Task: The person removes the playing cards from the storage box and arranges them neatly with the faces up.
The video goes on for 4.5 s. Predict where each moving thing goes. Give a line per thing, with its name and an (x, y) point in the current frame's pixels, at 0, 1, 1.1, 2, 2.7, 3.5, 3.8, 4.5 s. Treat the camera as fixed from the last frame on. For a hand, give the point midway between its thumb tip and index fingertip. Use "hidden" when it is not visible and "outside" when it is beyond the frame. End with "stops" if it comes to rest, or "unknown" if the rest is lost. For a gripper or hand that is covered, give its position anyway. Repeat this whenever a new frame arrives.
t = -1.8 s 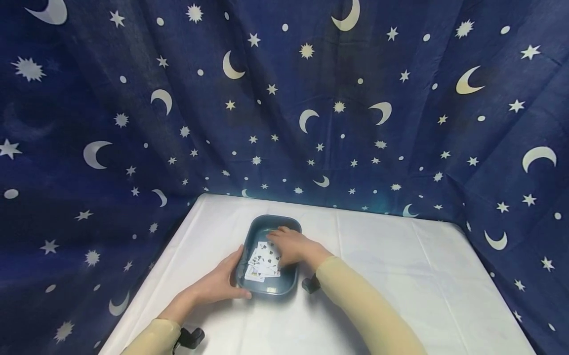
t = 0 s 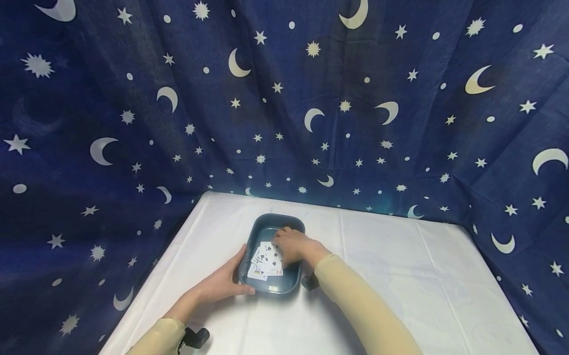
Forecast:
five of spades playing card: (273, 254) (332, 224) (335, 230) (332, 248) stops
right hand: (277, 256) (337, 226) (340, 232) (336, 251) (336, 251) (285, 241) (277, 254) (274, 261)

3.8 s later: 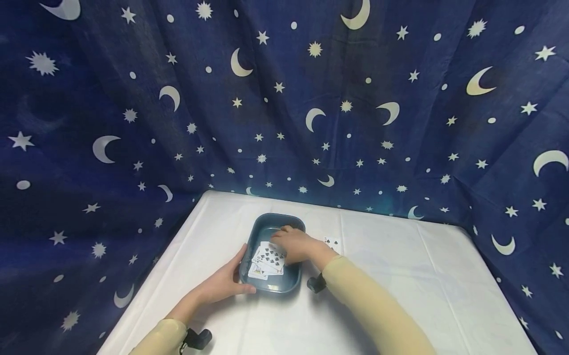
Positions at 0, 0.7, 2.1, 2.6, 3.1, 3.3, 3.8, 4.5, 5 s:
ten of spades playing card: (272, 257) (270, 260) (273, 264) (287, 240) (344, 234) (351, 242) (355, 251) stops
right hand: (277, 253) (274, 261) (277, 264) (292, 241) (350, 235) (356, 244) (359, 254) stops

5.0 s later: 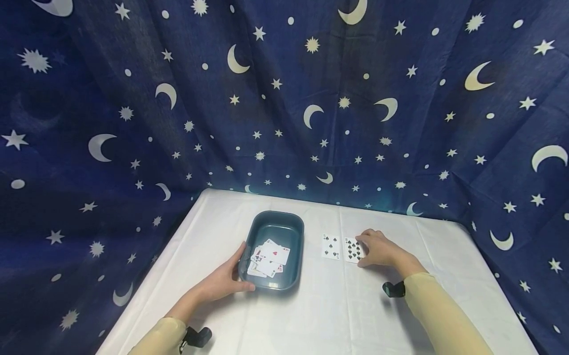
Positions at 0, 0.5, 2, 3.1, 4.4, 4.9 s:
ace of hearts playing card: (275, 253) (275, 253) (269, 256) (271, 257) (319, 228) (375, 246)
right hand: (360, 253) (341, 235) (274, 261) (276, 257) (326, 228) (381, 247)

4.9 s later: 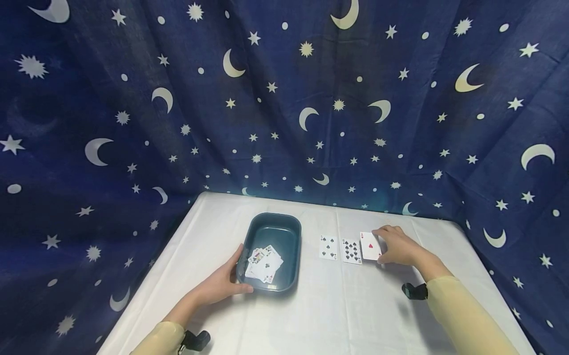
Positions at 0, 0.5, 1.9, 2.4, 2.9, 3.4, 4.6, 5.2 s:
right hand: (377, 247) (383, 257) (372, 245) (322, 234) (276, 261) (271, 270) stops

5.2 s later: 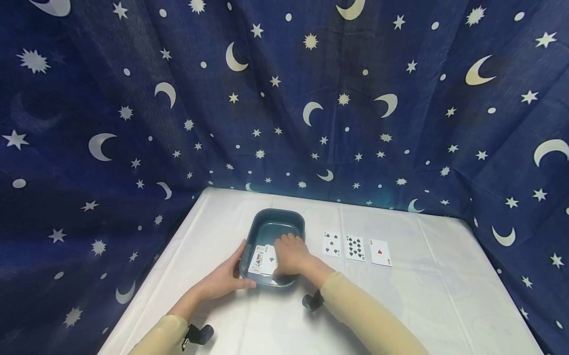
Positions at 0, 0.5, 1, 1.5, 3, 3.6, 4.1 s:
ace of clubs playing card: (270, 259) (275, 244) (338, 228) (398, 244) (405, 256) stops
right hand: (276, 263) (280, 246) (343, 230) (403, 247) (413, 259) (409, 247) (351, 228)

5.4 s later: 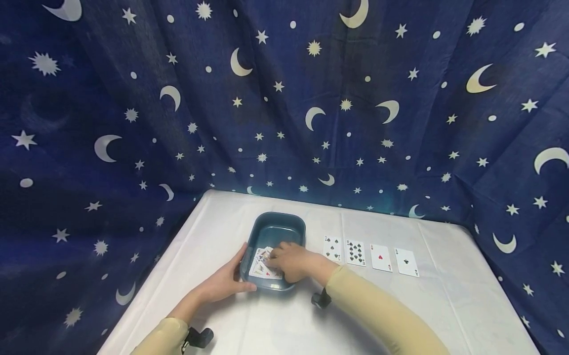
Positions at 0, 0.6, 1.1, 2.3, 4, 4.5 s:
black king playing card: (268, 263) (270, 264) (272, 264) (311, 231) (432, 266) (431, 265)
right hand: (277, 271) (270, 265) (273, 265) (316, 232) (439, 270) (438, 268)

